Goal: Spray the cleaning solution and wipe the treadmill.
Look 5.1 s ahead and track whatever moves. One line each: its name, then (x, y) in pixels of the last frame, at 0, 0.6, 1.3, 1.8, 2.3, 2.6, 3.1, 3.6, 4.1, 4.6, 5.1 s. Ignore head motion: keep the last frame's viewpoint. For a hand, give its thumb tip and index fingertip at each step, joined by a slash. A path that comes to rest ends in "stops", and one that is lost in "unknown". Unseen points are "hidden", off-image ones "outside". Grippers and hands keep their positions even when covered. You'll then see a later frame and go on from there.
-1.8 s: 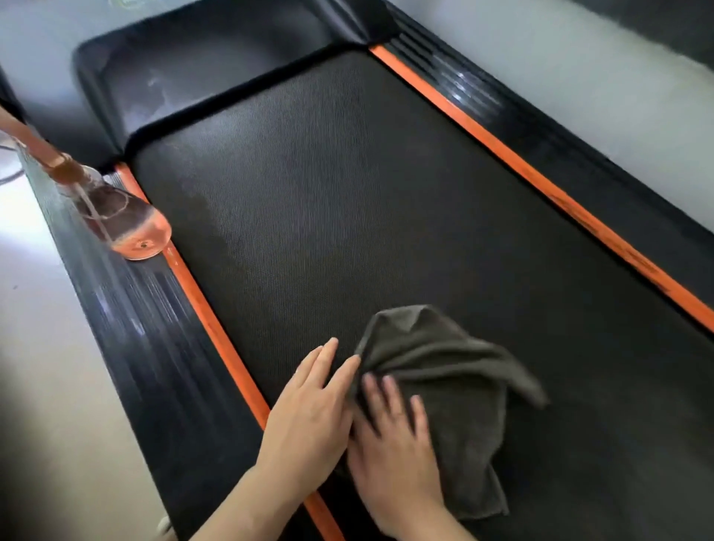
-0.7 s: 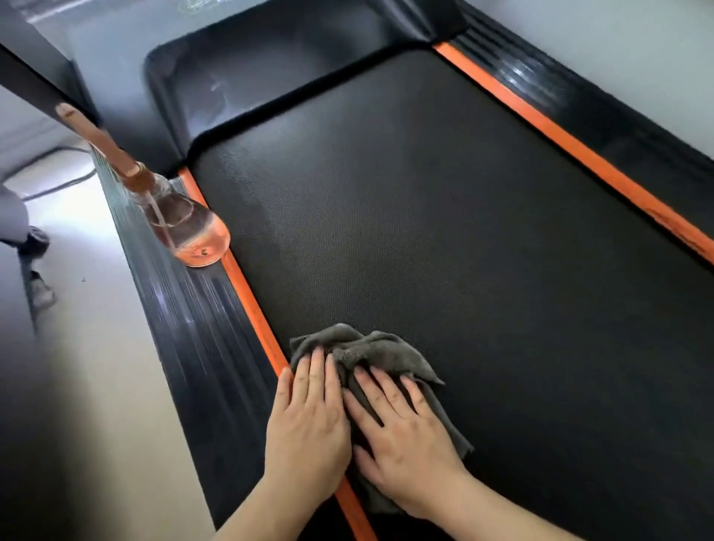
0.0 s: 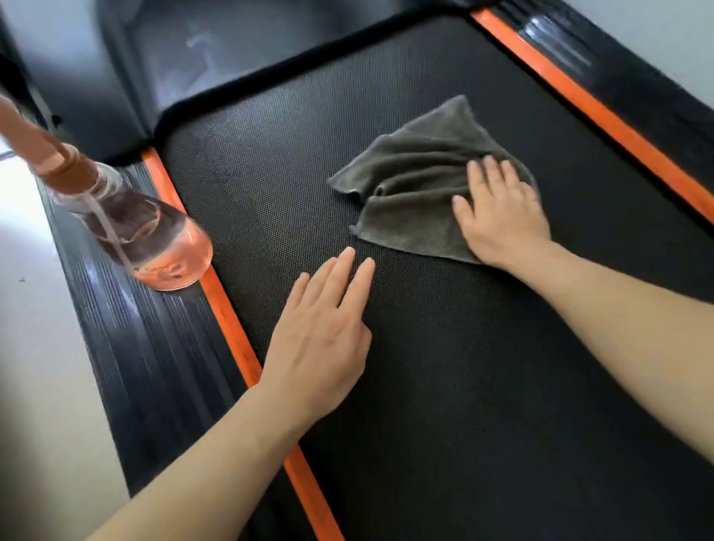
gray cleaning cloth: (437, 187) (483, 430) (498, 441) (532, 405) (496, 399) (522, 392) (504, 468) (351, 268) (410, 276) (454, 246) (553, 318)
left hand: (352, 314)/(356, 261) (460, 377)/(458, 324) (395, 302)/(390, 301) (375, 380)/(398, 375) (416, 327)/(406, 300) (411, 337)/(408, 332) (466, 523)/(469, 469) (339, 319)/(323, 276) (407, 338)/(391, 290) (441, 280)/(430, 246) (537, 379)/(525, 326)
right hand: (447, 197)/(463, 165) (507, 507)/(491, 432) (558, 295)/(553, 291) (684, 404)/(684, 401) (574, 346)/(561, 322) (631, 345)/(632, 343) (566, 539)/(540, 466) (376, 298)/(368, 252) (445, 299)/(426, 271) (471, 292)/(468, 254) (584, 362)/(569, 324)

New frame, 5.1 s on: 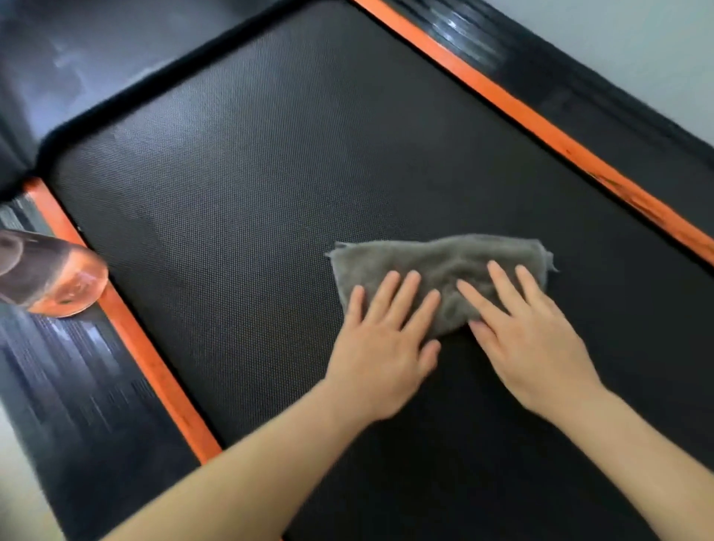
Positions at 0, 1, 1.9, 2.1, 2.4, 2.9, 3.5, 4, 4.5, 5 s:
gray cleaning cloth: (443, 281) (428, 521) (339, 487) (311, 452) (308, 389) outside outside outside outside outside
left hand: (428, 339)/(422, 292) outside outside/(297, 497) (275, 515)/(265, 433) (266, 468)/(259, 416) outside outside outside outside outside
right hand: (470, 316)/(464, 283) outside (338, 535)/(327, 461) (297, 503)/(302, 421) (297, 437)/(265, 386) outside outside outside outside outside

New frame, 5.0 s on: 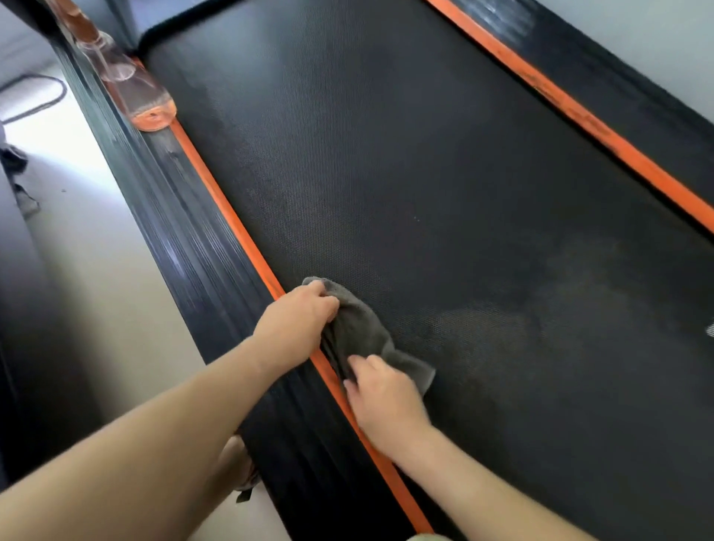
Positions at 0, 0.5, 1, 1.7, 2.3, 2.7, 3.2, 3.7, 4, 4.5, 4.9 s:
gray cleaning cloth: (359, 337) (358, 354) (357, 339) (378, 355) (503, 297) (409, 331) (389, 329) (499, 336) (366, 353) (502, 358) (501, 397)
left hand: (315, 316)/(330, 316) (340, 356)/(345, 327) (309, 333)/(316, 332) (328, 349)/(340, 338) (464, 300)/(474, 284) (363, 322)/(362, 323) (341, 336)/(352, 322) (437, 370)/(454, 346) (311, 335)/(309, 339) (440, 357)/(445, 348) (457, 371)/(443, 374)
right hand: (349, 381)/(353, 364) (387, 369)/(375, 332) (360, 389)/(349, 349) (377, 398)/(361, 359) (508, 323)/(509, 289) (428, 357)/(418, 327) (380, 366)/(384, 330) (505, 363)/(511, 330) (371, 410)/(362, 377) (549, 418)/(528, 368) (530, 424)/(525, 426)

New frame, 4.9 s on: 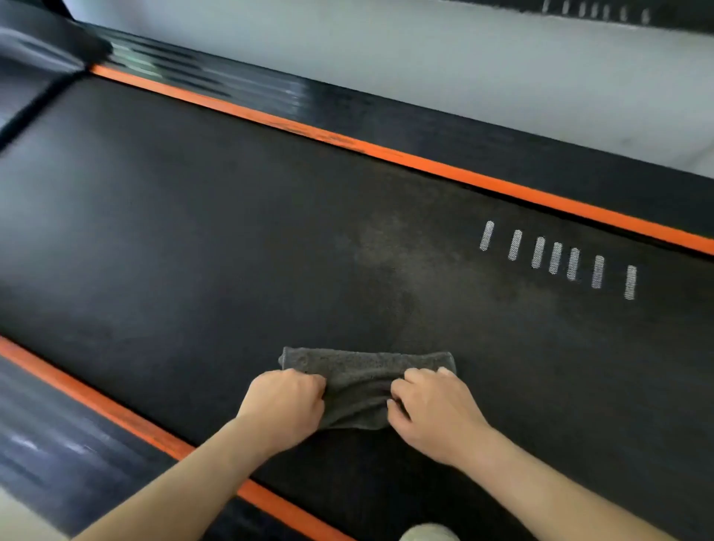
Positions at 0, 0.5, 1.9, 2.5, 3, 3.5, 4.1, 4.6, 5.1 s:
gray cleaning cloth: (363, 387) (386, 259) (403, 240) (408, 295) (432, 161) (414, 302) (432, 257) (436, 240) (438, 240)
left hand: (319, 388)/(313, 397) (372, 276)/(366, 242) (388, 269)/(394, 241) (392, 284)/(380, 292) (406, 105)/(407, 102) (383, 339)/(371, 341) (434, 249)/(430, 223) (423, 243)/(424, 217) (423, 240)/(424, 213)
right hand: (387, 396)/(393, 399) (396, 282)/(401, 255) (418, 270)/(413, 261) (433, 299)/(427, 281) (547, 126)/(535, 98) (448, 322)/(435, 322) (440, 244)/(445, 221) (432, 233)/(444, 212) (438, 231)/(462, 212)

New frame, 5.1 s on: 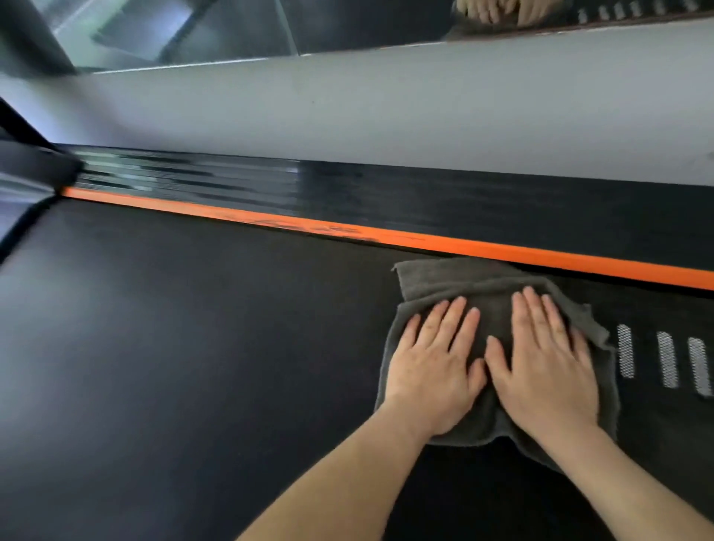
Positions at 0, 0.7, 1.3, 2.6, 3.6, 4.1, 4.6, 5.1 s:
gray cleaning cloth: (496, 351) (302, 284) (205, 298) (118, 349) (399, 424) (101, 413) (46, 474) outside
left hand: (476, 358)/(466, 311) (263, 269)/(284, 239) (205, 311)/(190, 286) (86, 367)/(80, 338) (379, 457)/(362, 400) (71, 431)/(53, 405) (50, 505)/(6, 502) outside
right hand: (493, 340)/(519, 302) (291, 262)/(327, 237) (205, 293)/(203, 261) (94, 346)/(101, 315) (400, 446)/(414, 395) (76, 416)/(79, 377) (46, 506)/(39, 473) outside

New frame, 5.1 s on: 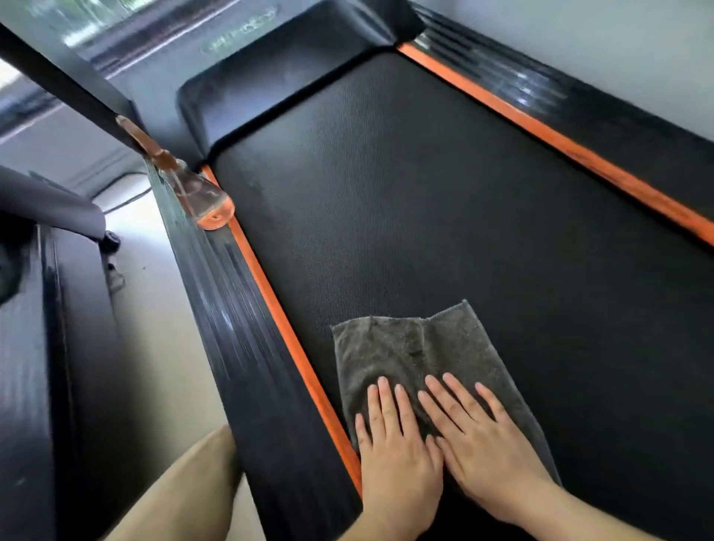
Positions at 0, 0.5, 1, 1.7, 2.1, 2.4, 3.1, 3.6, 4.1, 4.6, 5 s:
gray cleaning cloth: (430, 390) (416, 382) (292, 229) (317, 281) (371, 375) (350, 340) (289, 254) (362, 301) (379, 361) (405, 352) (402, 350)
pink spray bottle: (187, 187) (187, 187) (187, 187) (187, 187) (187, 187) (187, 187) (190, 179) (285, 277) (427, 483) (452, 532) (455, 509)
left hand: (429, 450)/(397, 406) (397, 373)/(380, 340) (256, 219)/(254, 195) (311, 311)/(308, 278) (349, 419)/(355, 418) (321, 348)/(319, 326) (209, 176)/(184, 172) (301, 293)/(285, 267) (450, 523)/(441, 461) (374, 375)/(371, 354) (380, 338)/(379, 330)
right hand: (441, 433)/(431, 398) (406, 382)/(403, 353) (266, 234)/(269, 208) (307, 340)/(301, 297) (387, 434)/(403, 451) (331, 363)/(335, 335) (252, 261)/(253, 247) (351, 324)/(333, 302) (401, 388)/(400, 394) (436, 406)/(425, 451) (437, 378)/(420, 428)

